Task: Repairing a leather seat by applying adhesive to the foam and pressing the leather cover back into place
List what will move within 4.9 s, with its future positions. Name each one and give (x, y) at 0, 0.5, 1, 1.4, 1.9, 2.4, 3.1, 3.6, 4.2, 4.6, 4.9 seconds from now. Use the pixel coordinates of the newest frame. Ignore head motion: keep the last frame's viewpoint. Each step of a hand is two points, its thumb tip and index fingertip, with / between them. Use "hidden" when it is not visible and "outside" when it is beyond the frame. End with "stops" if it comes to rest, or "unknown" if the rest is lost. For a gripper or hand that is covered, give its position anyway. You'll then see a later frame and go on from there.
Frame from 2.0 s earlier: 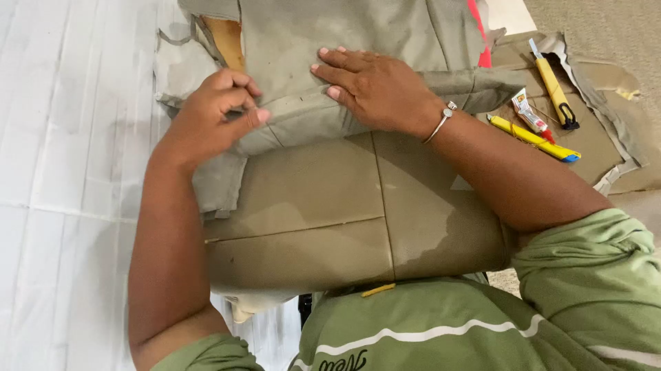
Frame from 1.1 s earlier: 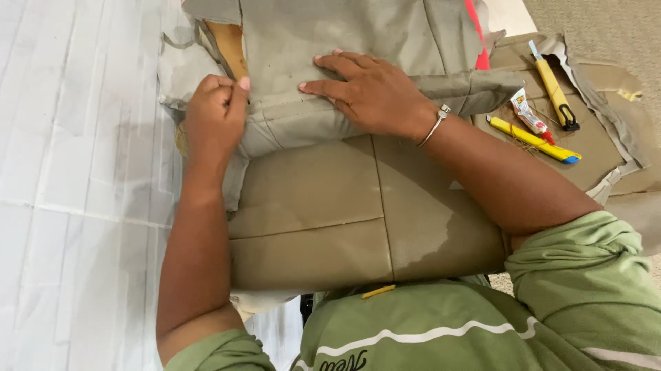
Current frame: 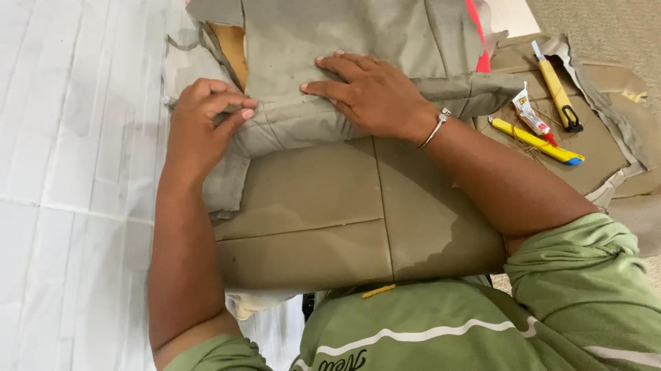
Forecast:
left hand: (249, 112)/(254, 104) (190, 76)/(201, 81) (251, 109)/(263, 113) (206, 110)/(231, 98) (306, 97)/(297, 89) (315, 89)/(310, 57) (373, 50)/(361, 20) (372, 54)/(359, 28) (364, 53)/(357, 23) (362, 52)/(357, 25) (369, 56)/(373, 22)
right hand: (327, 96)/(307, 86) (331, 98)/(309, 87) (329, 98)/(308, 86) (329, 97)/(309, 86) (332, 94)/(318, 62) (362, 73)/(373, 32) (390, 50)/(407, 12) unknown

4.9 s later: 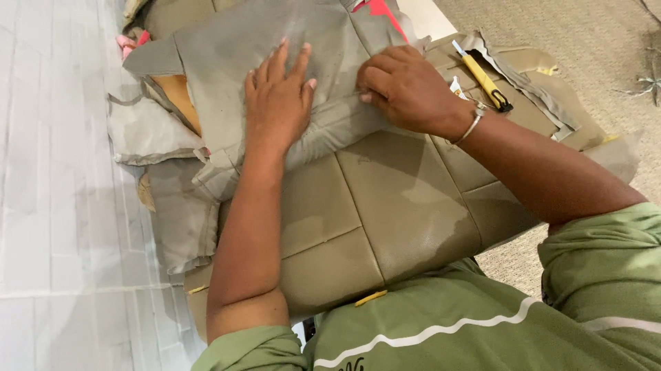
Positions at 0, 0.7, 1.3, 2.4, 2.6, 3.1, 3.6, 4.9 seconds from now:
grey leather seat cover: (279, 87) (278, 86) (279, 82) (280, 78) (280, 78) (282, 77) (280, 75) (289, 76)
left hand: (310, 80)/(306, 50) (332, 102)/(321, 91) (316, 90)/(302, 67) (261, 133)/(230, 155) (255, 129)/(230, 142) (316, 61)/(296, 37) (306, 69)/(285, 46) (335, 117)/(309, 61)
right hand: (360, 96)/(365, 86) (365, 75)/(373, 66) (322, 82)/(317, 50) (319, 85)/(318, 51) (320, 83)/(317, 53) (322, 79)/(318, 53) (336, 47)/(351, 13) (381, 223)/(357, 196)

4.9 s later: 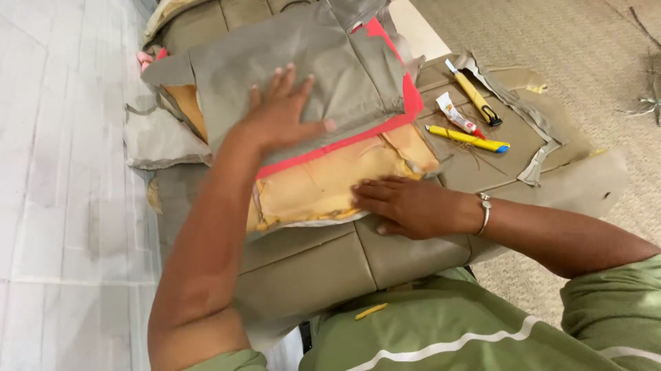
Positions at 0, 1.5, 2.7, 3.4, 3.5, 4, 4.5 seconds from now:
left hand: (331, 126)/(309, 75) (317, 140)/(323, 118) (316, 148)/(334, 138) (319, 150)/(332, 141) (320, 151)/(332, 143) (317, 59)/(302, 39) (291, 56)/(276, 34)
right hand: (373, 227)/(351, 201) (356, 142)/(350, 141) (358, 139)/(354, 142) (357, 138)/(354, 143) (356, 141)/(355, 145) (358, 143)/(358, 145) (283, 40)/(283, 30)

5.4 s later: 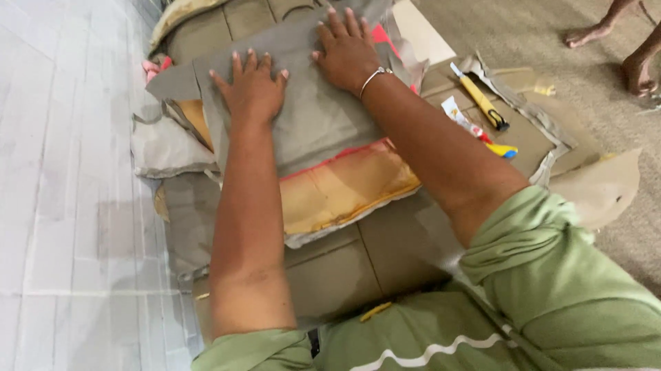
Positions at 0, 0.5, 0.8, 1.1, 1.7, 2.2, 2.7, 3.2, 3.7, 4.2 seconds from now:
left hand: (284, 72)/(267, 56) (329, 81)/(312, 60) (348, 155)/(342, 91) (342, 143)/(339, 86) (372, 124)/(355, 79) (339, 146)/(350, 90) (350, 164)/(349, 89) (428, 217)/(426, 159) (434, 233)/(432, 169) (434, 234)/(429, 172)
right hand: (312, 62)/(320, 36) (359, 140)/(341, 106) (370, 126)/(367, 72) (405, 73)/(406, 86) (406, 73)/(402, 85) (402, 133)/(413, 49) (402, 119)/(396, 57) (404, 125)/(398, 57) (406, 120)/(394, 62) (355, 148)/(327, 119)

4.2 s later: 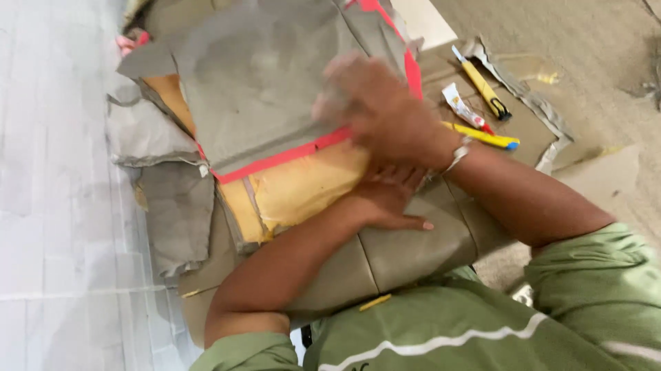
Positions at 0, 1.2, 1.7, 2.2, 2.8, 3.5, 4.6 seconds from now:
left hand: (431, 226)/(426, 161) (278, 84)/(254, 53) (305, 153)/(274, 81) (295, 148)/(280, 87) (201, 74)/(140, 64) (305, 99)/(290, 71) (330, 129)/(321, 76)
right hand: (350, 136)/(321, 104) (336, 113)/(325, 64) (327, 133)/(295, 85) (325, 129)/(296, 105) (319, 149)/(296, 106) (338, 159)/(305, 116) (350, 120)/(337, 63)

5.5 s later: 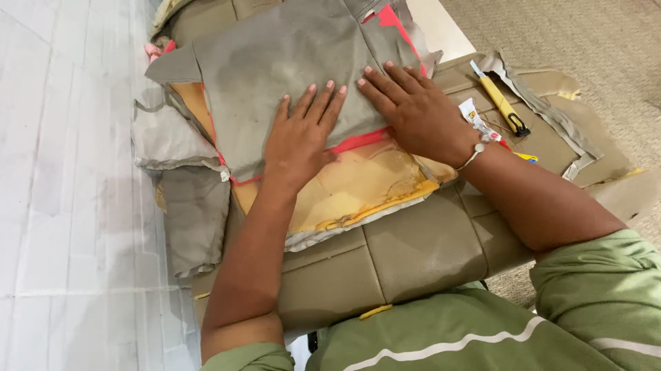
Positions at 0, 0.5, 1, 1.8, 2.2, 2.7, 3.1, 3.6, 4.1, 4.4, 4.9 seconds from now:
left hand: (335, 156)/(342, 90) (361, 158)/(350, 90) (367, 151)/(363, 96) (373, 135)/(379, 74) (371, 138)/(375, 78) (370, 140)/(376, 80) (376, 148)/(376, 80) (366, 146)/(369, 78) (357, 147)/(355, 79) (352, 136)/(355, 79) (314, 158)/(320, 91)
right hand: (391, 121)/(360, 83) (393, 139)/(365, 81) (400, 135)/(382, 66) (425, 112)/(420, 42) (427, 115)/(418, 51) (421, 135)/(419, 61) (402, 141)/(386, 76) (397, 142)/(378, 77) (393, 133)/(369, 75) (386, 132)/(363, 90) (379, 142)/(351, 87)

